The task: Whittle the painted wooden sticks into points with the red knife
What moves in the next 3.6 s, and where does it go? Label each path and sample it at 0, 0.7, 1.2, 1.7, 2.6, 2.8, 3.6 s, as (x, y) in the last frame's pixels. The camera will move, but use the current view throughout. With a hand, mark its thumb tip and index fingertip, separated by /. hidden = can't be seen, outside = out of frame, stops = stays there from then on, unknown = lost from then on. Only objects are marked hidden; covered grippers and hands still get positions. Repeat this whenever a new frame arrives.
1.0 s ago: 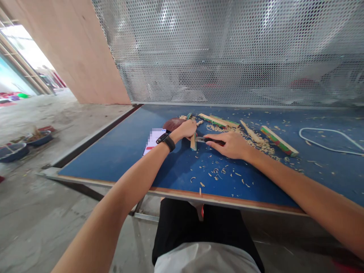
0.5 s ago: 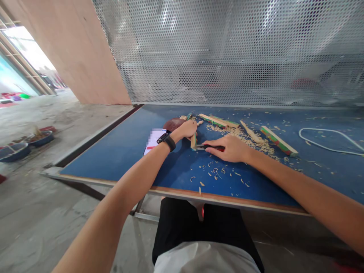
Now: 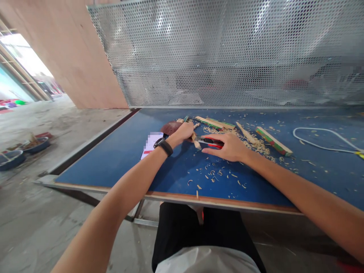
red utility knife: (212, 145) (233, 117) (229, 126) (225, 128) stops
short teal-painted wooden stick: hidden (213, 126) (214, 126) (213, 125) (207, 123) (205, 122) (203, 117)
right hand: (203, 150)/(201, 139) (224, 118)/(228, 131) (219, 128)/(214, 122) (214, 134)/(214, 122) (215, 132)/(215, 126) (215, 132)/(212, 126) (215, 132)/(212, 125)

